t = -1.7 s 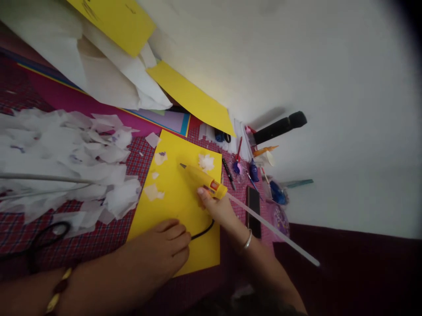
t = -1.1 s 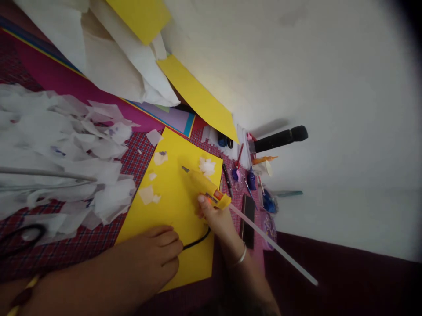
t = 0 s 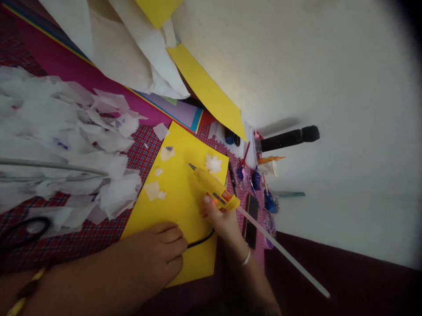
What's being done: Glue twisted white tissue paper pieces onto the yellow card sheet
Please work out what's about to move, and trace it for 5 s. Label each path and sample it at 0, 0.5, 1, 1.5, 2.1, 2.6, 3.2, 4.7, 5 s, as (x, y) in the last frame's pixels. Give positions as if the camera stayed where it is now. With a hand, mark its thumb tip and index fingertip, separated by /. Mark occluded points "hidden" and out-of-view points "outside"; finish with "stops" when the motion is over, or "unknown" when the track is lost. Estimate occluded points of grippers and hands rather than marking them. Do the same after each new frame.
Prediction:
right hand: (201, 194)/(206, 200) (211, 194)/(205, 198) (204, 197)/(207, 189) (202, 197)/(204, 206) (202, 201)/(207, 203) (200, 201)/(206, 206) (205, 196)/(204, 203) (201, 197)/(206, 205) (201, 195)/(206, 198)

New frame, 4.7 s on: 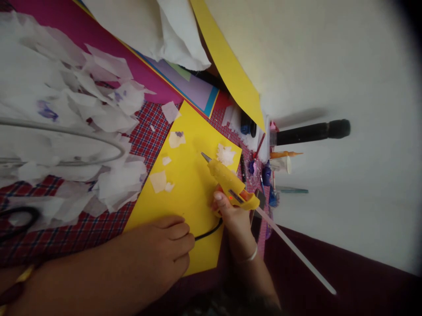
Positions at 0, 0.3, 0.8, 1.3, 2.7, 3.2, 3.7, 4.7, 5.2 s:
right hand: (211, 191)/(215, 199) (211, 189)/(215, 191) (212, 192)/(215, 194) (210, 194)/(216, 200) (210, 191)/(219, 201) (217, 190)/(214, 194) (218, 190)/(217, 201) (217, 193)/(218, 205) (224, 193)/(216, 199)

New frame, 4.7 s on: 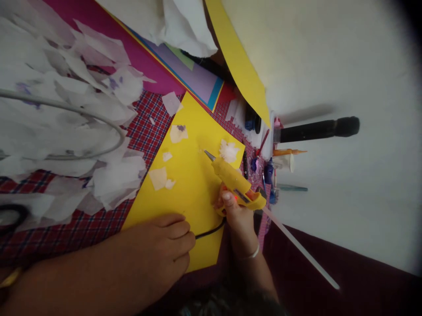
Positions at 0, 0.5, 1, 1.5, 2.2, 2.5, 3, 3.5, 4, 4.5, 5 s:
right hand: (219, 190)/(220, 202) (227, 191)/(218, 197) (228, 191)/(214, 189) (225, 192)/(219, 205) unknown

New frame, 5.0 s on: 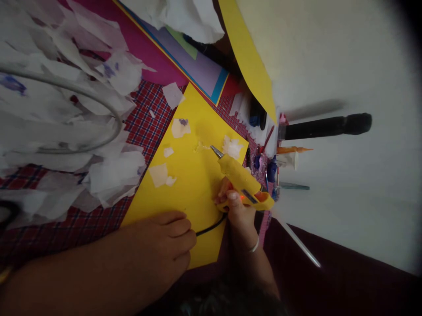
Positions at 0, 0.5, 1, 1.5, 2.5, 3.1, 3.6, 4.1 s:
right hand: (227, 190)/(220, 196) (231, 187)/(220, 193) (227, 188)/(219, 193) (228, 192)/(222, 200) (224, 190)/(220, 198) (225, 188)/(218, 197) (223, 187)/(220, 196) (221, 183)/(217, 190)

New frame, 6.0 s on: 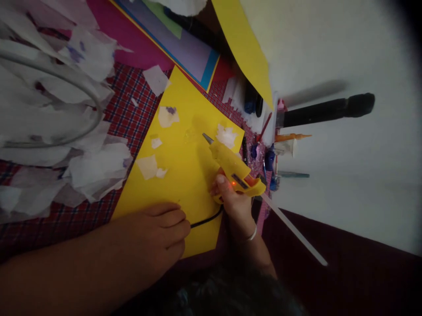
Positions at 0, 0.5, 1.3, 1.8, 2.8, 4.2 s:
yellow hot glue gun with glue stick: (233, 167) (233, 170) (225, 173) (225, 171) (225, 171) (230, 174)
right hand: (214, 176)/(215, 181) (212, 177)/(216, 182) (209, 181)/(212, 184) stops

